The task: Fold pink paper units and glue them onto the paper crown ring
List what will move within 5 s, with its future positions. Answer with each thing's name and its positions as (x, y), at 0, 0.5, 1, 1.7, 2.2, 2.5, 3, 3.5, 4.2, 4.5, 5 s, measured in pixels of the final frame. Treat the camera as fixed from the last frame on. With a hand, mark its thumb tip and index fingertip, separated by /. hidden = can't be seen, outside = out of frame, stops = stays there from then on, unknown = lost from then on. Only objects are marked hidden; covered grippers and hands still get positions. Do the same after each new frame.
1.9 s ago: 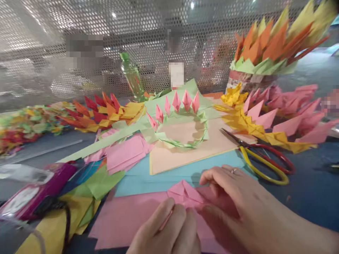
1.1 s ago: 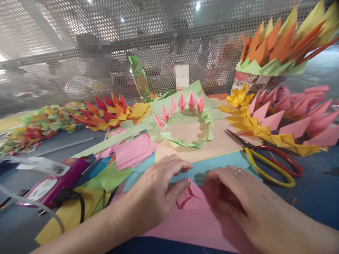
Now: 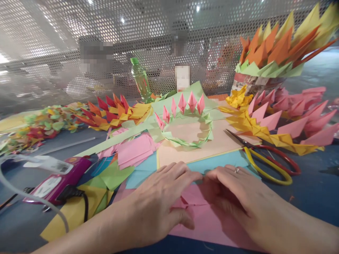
folded pink paper unit: (193, 197) (194, 198) (195, 200) (203, 175) (207, 190) (206, 190) (208, 195) (207, 199) (205, 195) stops
left hand: (193, 221)/(203, 182) (198, 235)/(204, 182) (193, 203)/(201, 185) (194, 196)/(213, 177) (206, 204)/(210, 184) (203, 202)/(205, 204) (204, 207)/(206, 212) (202, 213)/(209, 224) (197, 197)/(201, 212) (193, 198)/(197, 211) (190, 198)/(196, 205)
right hand: (219, 195)/(212, 196) (216, 198)/(211, 194) (214, 197)/(209, 192) (217, 194)/(212, 185) (227, 192)/(218, 203) (214, 195)/(215, 200) (211, 200)/(223, 209) (213, 208)/(215, 215) (214, 200)/(215, 207) (215, 198)/(220, 207) (222, 201)/(222, 204)

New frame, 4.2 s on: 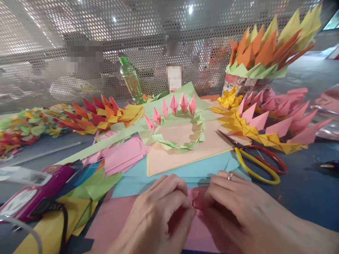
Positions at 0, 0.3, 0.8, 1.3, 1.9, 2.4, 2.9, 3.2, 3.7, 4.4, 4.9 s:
folded pink paper unit: (195, 200) (194, 198) (194, 199) (191, 195) (190, 201) (191, 201) (191, 197) (192, 198) (190, 199) (193, 192) (198, 188)
left hand: (188, 204)/(191, 219) (184, 204)/(187, 219) (181, 204)/(186, 212) (182, 203)/(197, 207) (182, 223)/(188, 227) (186, 225)/(188, 230) (184, 218)/(190, 223) (190, 220)/(188, 229) (187, 225)/(192, 230) (186, 226)/(197, 231) (185, 220)/(199, 218)
right hand: (205, 204)/(206, 212) (206, 203)/(211, 212) (213, 204)/(213, 209) (210, 200)/(212, 207) (207, 200)/(212, 208) (201, 204)/(209, 205) (200, 200)/(207, 204) (205, 199)/(208, 202) (197, 191)/(193, 194) (213, 202)/(194, 207) (207, 199)/(196, 205)

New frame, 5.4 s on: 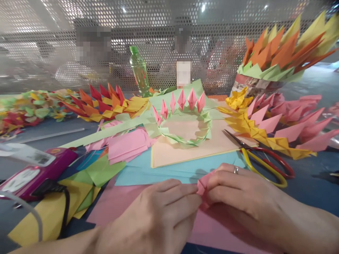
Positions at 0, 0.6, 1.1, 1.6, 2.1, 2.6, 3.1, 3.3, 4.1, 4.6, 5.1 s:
folded pink paper unit: (204, 188) (202, 190) (202, 189) (202, 189) (201, 188) (201, 189) (201, 191) (200, 190) (203, 197) (212, 177) (208, 170)
left hand: (196, 209)/(201, 213) (198, 229)/(209, 217) (198, 230)/(207, 217) (201, 227)/(208, 215) (214, 244)/(209, 210) (201, 224)/(203, 225) (203, 226)/(210, 228) (200, 231)/(208, 226) (189, 230)/(203, 232) (215, 179)/(210, 169) (204, 176)/(197, 163)
right hand: (210, 200)/(206, 210) (209, 191)/(209, 200) (203, 192)/(207, 196) (204, 188)/(209, 196) (204, 188)/(211, 198) (209, 183)/(211, 189) (211, 182)/(211, 190) (199, 189)/(210, 188) (202, 195)/(216, 190) (209, 183)/(207, 163) (213, 161)/(209, 152)

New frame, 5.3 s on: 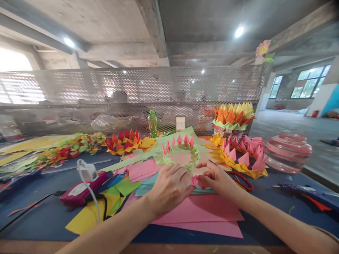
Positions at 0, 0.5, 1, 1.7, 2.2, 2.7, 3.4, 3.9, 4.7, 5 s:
folded pink paper unit: (196, 181) (189, 172) (179, 172) (177, 168) (177, 169) (172, 164) stops
blue hot glue gun: (307, 194) (307, 194) (307, 194) hidden hidden hidden (205, 156) (205, 165) (202, 171) (202, 171)
left hand: (194, 185)/(191, 182) (192, 174)/(188, 181) (186, 173)/(183, 176) (178, 162)/(179, 166) (177, 162)/(178, 162) (175, 159)/(176, 160) stops
right hand: (196, 173)/(195, 171) (200, 169)/(197, 171) (231, 185)/(227, 183) unknown

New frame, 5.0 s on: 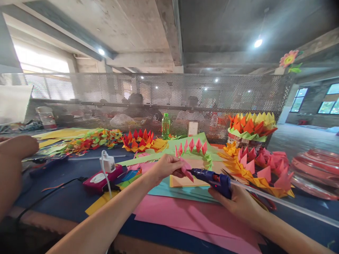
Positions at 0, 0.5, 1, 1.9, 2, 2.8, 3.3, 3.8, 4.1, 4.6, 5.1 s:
folded pink paper unit: (186, 169) (186, 169) (186, 168) (184, 165) (184, 165) (184, 164) (185, 169) (184, 166) (183, 164) (182, 162) (181, 161)

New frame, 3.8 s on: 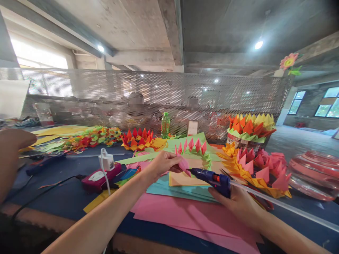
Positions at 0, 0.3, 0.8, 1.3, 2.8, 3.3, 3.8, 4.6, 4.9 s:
folded pink paper unit: (183, 165) (183, 164) (182, 162) (181, 161) (182, 159) (182, 159) (182, 160) (187, 171) (189, 174)
blue hot glue gun: (215, 180) (215, 180) (216, 179) (216, 180) outside outside (335, 217) stops
right hand: (209, 187)/(207, 185) (209, 187)/(208, 187) (209, 187)/(206, 180) (209, 187)/(205, 182) outside outside (319, 206)/(318, 210) (187, 177)/(188, 176) (188, 178)/(187, 177)

